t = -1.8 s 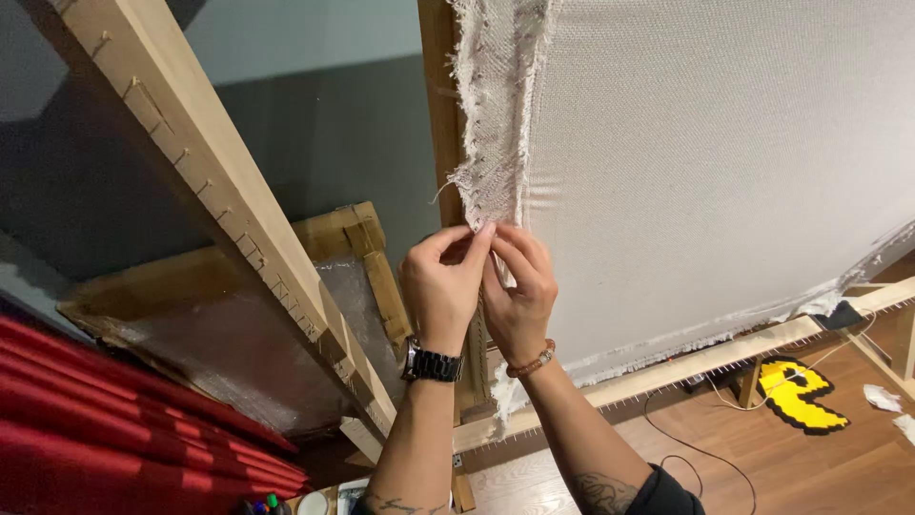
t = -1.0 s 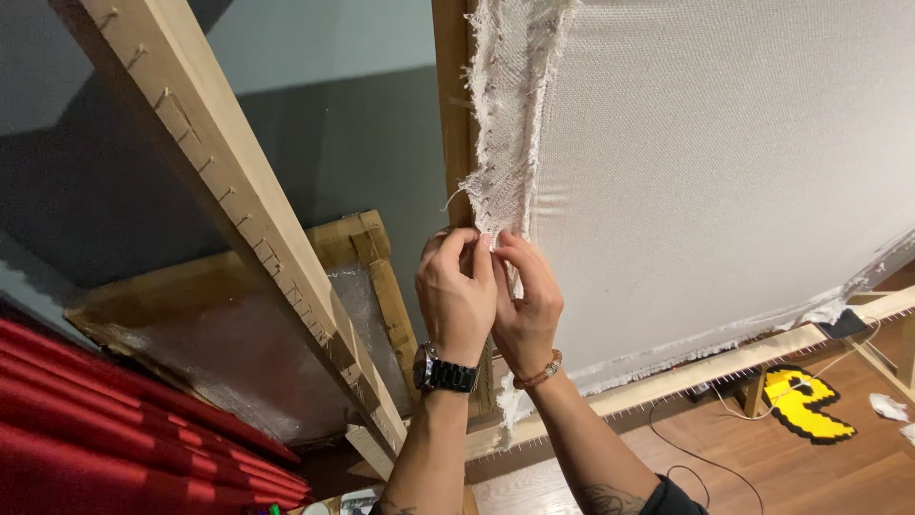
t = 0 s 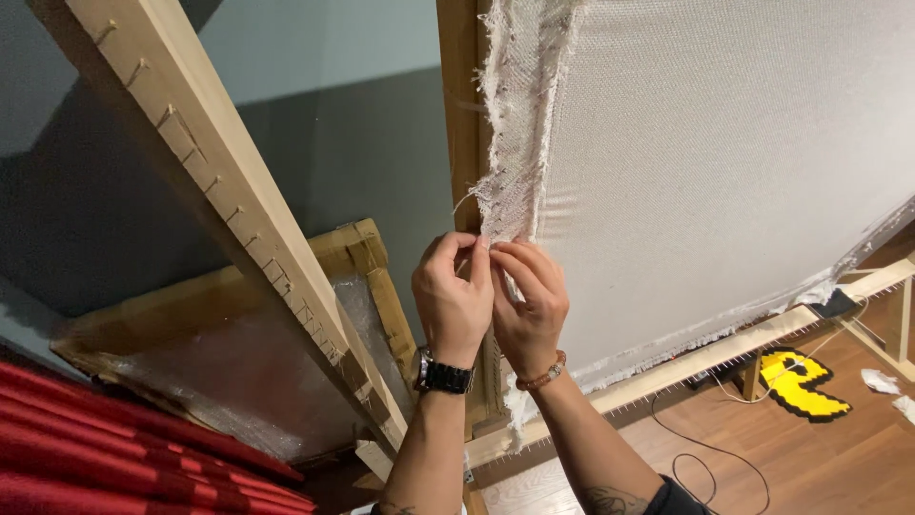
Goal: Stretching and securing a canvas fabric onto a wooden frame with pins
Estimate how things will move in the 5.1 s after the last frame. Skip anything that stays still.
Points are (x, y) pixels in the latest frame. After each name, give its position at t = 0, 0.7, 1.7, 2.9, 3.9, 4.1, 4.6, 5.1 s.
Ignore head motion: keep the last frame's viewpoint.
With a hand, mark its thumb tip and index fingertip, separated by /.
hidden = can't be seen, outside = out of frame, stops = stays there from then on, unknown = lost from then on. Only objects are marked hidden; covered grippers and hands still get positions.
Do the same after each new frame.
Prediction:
white canvas fabric with frayed edges: (691, 169) (677, 177) (676, 177) (688, 183) (682, 188) stops
left hand: (479, 240)/(482, 246) (478, 238)/(479, 247) (477, 237)/(477, 246) (496, 263)/(488, 266) (486, 261)/(481, 271) (486, 261)/(479, 270) (504, 280)/(493, 282) (495, 282)/(491, 289)
right hand: (492, 263)/(488, 256) (502, 276)/(496, 270) (484, 278)/(482, 263) (496, 286)/(492, 276) (486, 292)/(481, 276) (484, 292)/(480, 279) (503, 294)/(501, 284) (496, 303)/(490, 292)

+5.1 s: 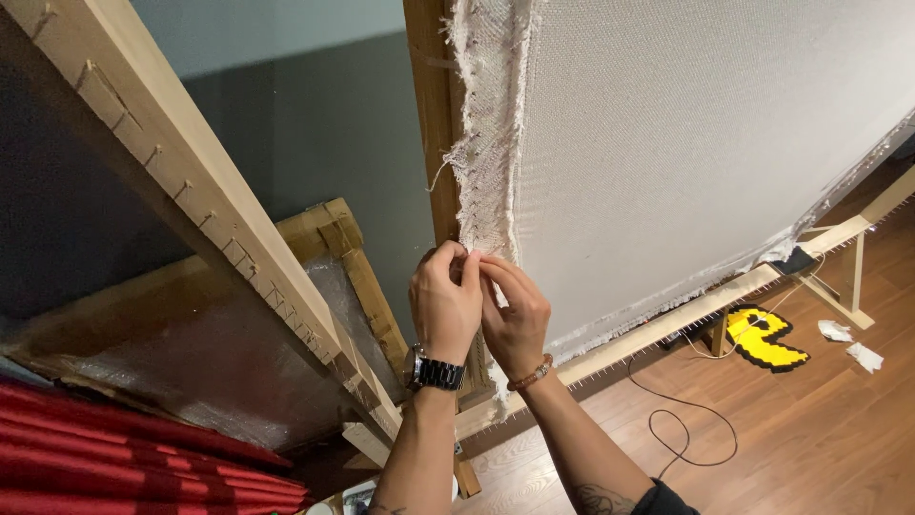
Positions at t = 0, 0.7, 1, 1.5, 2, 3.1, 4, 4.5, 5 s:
white canvas fabric with frayed edges: (658, 150) (652, 162) (653, 158) (650, 160) (651, 159) (643, 157) (644, 168) stops
left hand: (475, 254)/(472, 262) (464, 254)/(463, 265) (465, 250)/(463, 262) (489, 261)/(483, 268) (473, 264)/(476, 272) (467, 263)/(462, 274) (488, 279)/(482, 283) (476, 280)/(473, 286) (471, 279)/(467, 286)
right hand: (477, 276)/(470, 265) (466, 276)/(462, 267) (475, 280)/(476, 269) (481, 277)/(487, 266) (474, 288)/(478, 281) (481, 266)/(486, 254) (488, 295)/(483, 284) (484, 298)/(480, 290) (477, 293)/(473, 288)

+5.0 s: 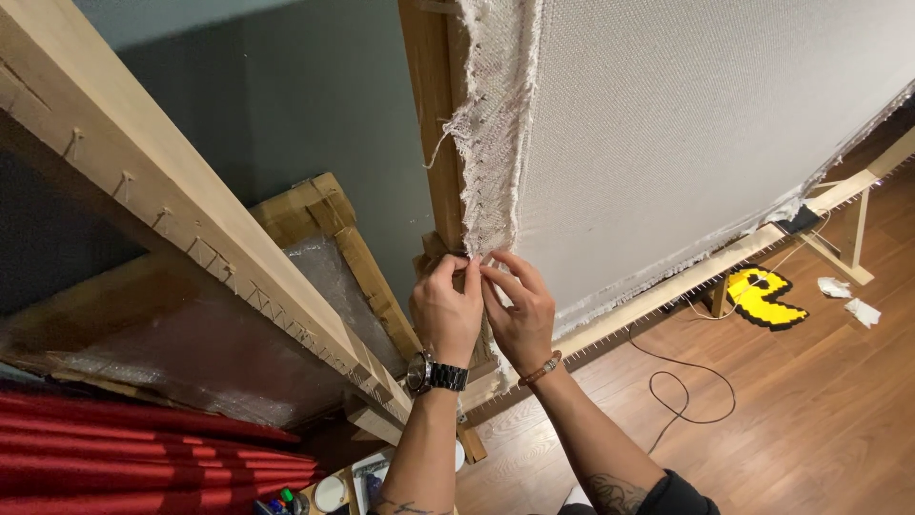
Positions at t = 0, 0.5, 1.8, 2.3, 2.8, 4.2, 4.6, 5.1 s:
white canvas fabric with frayed edges: (663, 132) (663, 134) (661, 137) (658, 138) (654, 129) (644, 133) stops
left hand: (475, 261)/(470, 268) (480, 261)/(472, 269) (495, 281)/(478, 280) (493, 279)/(481, 280) (491, 279)/(488, 287) (489, 288)/(483, 288) (484, 293)/(484, 298) (477, 292)/(475, 296)
right hand: (481, 276)/(477, 271) (486, 280)/(485, 272) (496, 250)/(498, 247) (496, 280)/(496, 274) (502, 268)/(500, 267) (494, 275)/(496, 270) stops

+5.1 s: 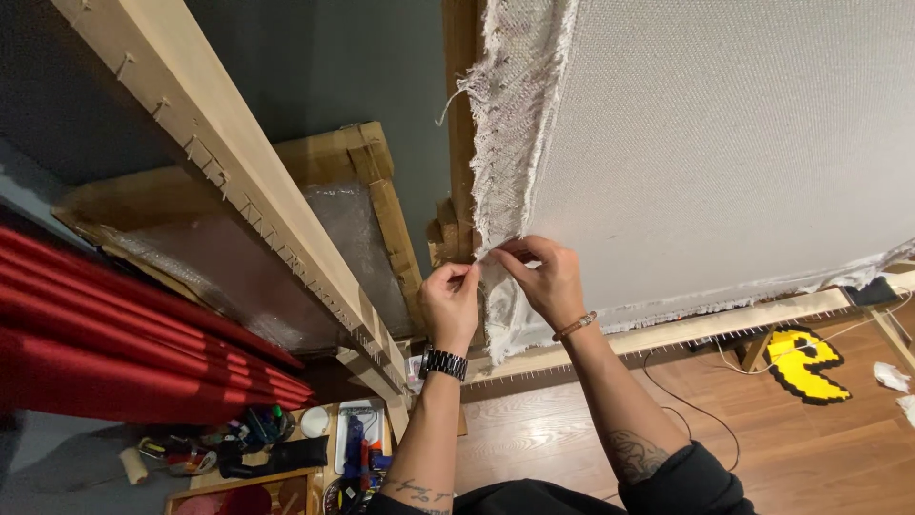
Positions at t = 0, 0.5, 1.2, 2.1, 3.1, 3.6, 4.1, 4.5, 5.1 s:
white canvas fabric with frayed edges: (688, 147) (682, 152) (687, 159) (675, 159) (682, 177) stops
left hand: (476, 269)/(473, 273) (489, 286)/(478, 285) (485, 287)/(482, 294) (474, 282)/(473, 282) (479, 297)/(475, 304) (471, 286)/(467, 294) (490, 301)/(484, 304) (482, 300)/(484, 301) (475, 299)/(475, 307)
right hand: (492, 252)/(500, 248) (495, 268)/(496, 262) (490, 268)/(491, 262) (490, 268)/(492, 262) (494, 286)/(490, 279) (491, 284)/(489, 276) (490, 287)/(487, 281) stops

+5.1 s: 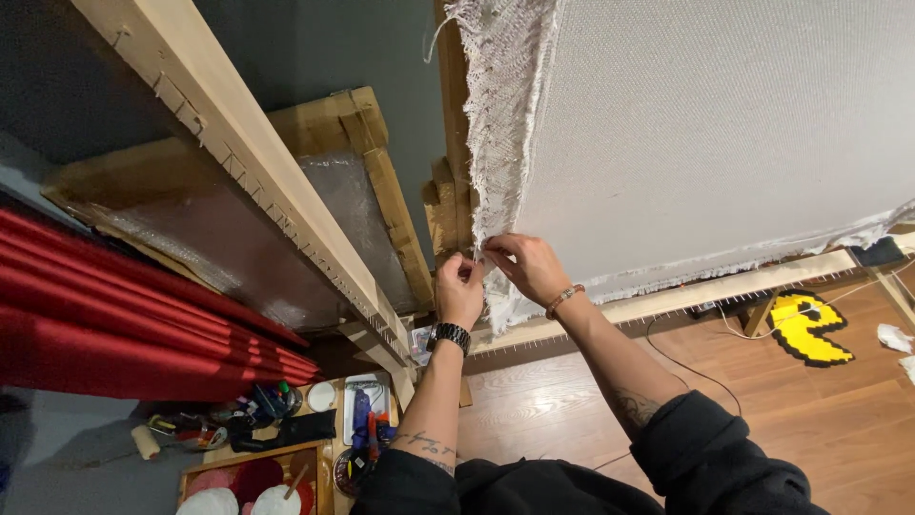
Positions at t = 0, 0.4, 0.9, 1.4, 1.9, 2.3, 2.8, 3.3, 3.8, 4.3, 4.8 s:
white canvas fabric with frayed edges: (685, 130) (683, 126) (661, 114) (659, 113) (618, 175) (601, 249) (610, 290) (620, 299) (626, 300) (620, 300) (616, 299)
left hand: (475, 265)/(475, 272) (477, 262)/(471, 271) (493, 270)/(491, 278) (496, 268)/(488, 275) (482, 273)/(485, 271) (482, 277)/(484, 274) (481, 275)/(487, 272) (491, 287)/(494, 283) (482, 286)/(486, 283) (475, 279)/(481, 279) (475, 277)/(476, 279)
right hand: (486, 253)/(485, 248) (497, 259)/(497, 255) (501, 260)/(495, 255) (500, 259)/(490, 254) (494, 267)/(485, 261) (495, 281)/(484, 275) (495, 296)/(488, 293) stops

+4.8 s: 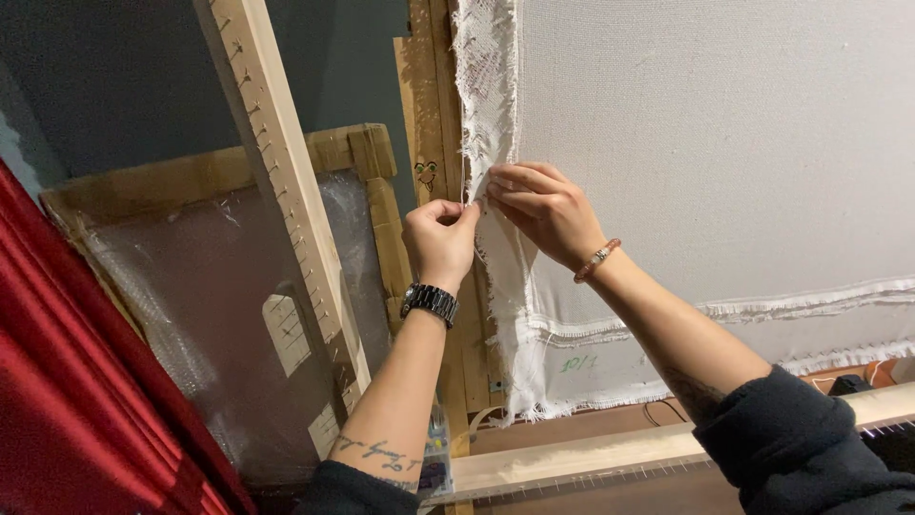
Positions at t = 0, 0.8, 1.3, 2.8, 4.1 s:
white canvas fabric with frayed edges: (693, 186) (703, 198) (696, 205) (684, 210) (681, 224)
left hand: (469, 210)/(471, 215) (493, 243)/(489, 240) (497, 243)/(492, 244) (473, 241)/(472, 249) (501, 274)/(494, 269)
right hand: (497, 199)/(492, 198) (498, 221)/(492, 216) (493, 220)/(487, 218) (503, 230)/(497, 225) (493, 248)/(492, 247)

